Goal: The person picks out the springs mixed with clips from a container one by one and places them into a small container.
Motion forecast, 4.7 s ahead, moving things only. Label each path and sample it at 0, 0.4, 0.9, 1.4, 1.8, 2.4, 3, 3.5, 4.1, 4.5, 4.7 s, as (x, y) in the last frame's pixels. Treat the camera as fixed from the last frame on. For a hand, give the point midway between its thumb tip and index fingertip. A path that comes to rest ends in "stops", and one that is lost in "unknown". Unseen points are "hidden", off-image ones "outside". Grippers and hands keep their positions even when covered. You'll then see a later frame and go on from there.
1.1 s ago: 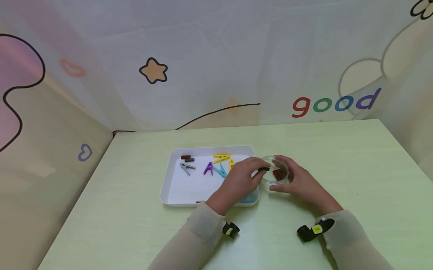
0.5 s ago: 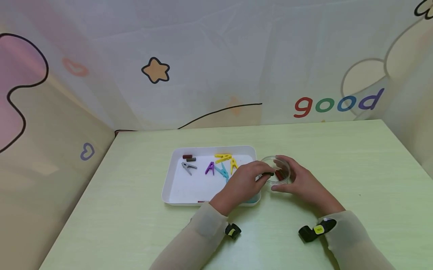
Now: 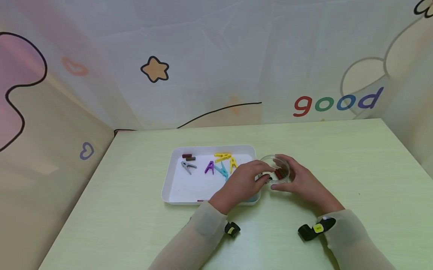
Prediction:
left hand: (271, 171) (270, 171) (269, 171) (262, 166) (255, 161) (245, 155) (237, 150) (227, 145) (218, 142) (213, 141) (211, 141)

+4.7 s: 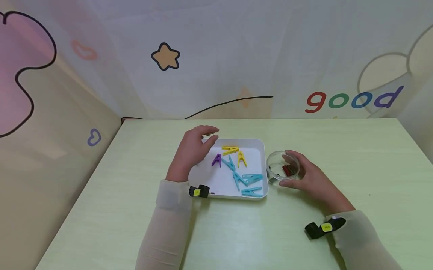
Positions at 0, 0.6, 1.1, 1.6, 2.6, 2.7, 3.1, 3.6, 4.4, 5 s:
left hand: (220, 134) (214, 135) (212, 136) (209, 142) (205, 148) (205, 148) (205, 148) (207, 150) (207, 148) (212, 147)

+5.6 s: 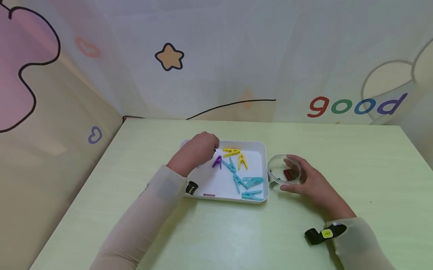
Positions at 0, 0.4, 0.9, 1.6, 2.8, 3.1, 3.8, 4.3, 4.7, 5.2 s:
dark brown spring: (215, 149) (220, 152) (224, 154) (231, 158) (249, 164) (254, 165) (264, 165) (272, 166) (275, 167) (280, 170)
left hand: (218, 150) (223, 152) (228, 154) (235, 157) (253, 164) (258, 165) (268, 165) (274, 166) (278, 168) (282, 170)

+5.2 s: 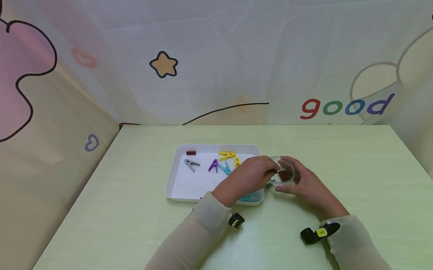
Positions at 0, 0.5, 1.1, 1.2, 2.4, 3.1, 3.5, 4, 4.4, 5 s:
left hand: (276, 171) (275, 171) (272, 168) (271, 168) (255, 158) (243, 155) (238, 153) (228, 151) (223, 150) (215, 146)

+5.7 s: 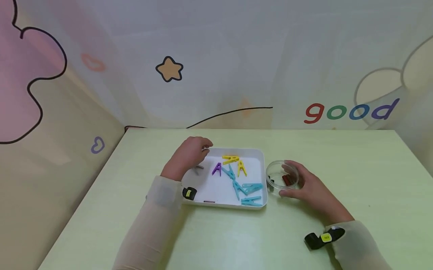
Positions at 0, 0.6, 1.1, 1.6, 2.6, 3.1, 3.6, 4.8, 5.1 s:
dark red spring: hidden hidden hidden hidden (198, 158) (199, 157) (201, 154) (205, 150) (207, 151)
left hand: (213, 148) (209, 148) (207, 149) (205, 151) (201, 159) (202, 158) (205, 153) (210, 150) (211, 151)

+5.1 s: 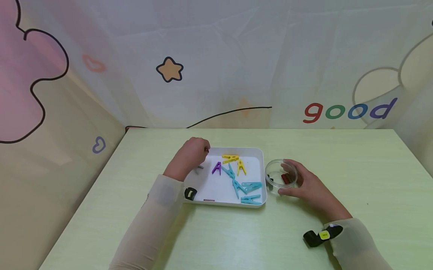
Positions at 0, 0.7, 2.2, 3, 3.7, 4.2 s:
dark red spring: (206, 150) (211, 150) (224, 156) (232, 158) (240, 160) (248, 161)
left hand: (211, 150) (215, 150) (230, 157) (238, 159) (246, 162) (254, 163)

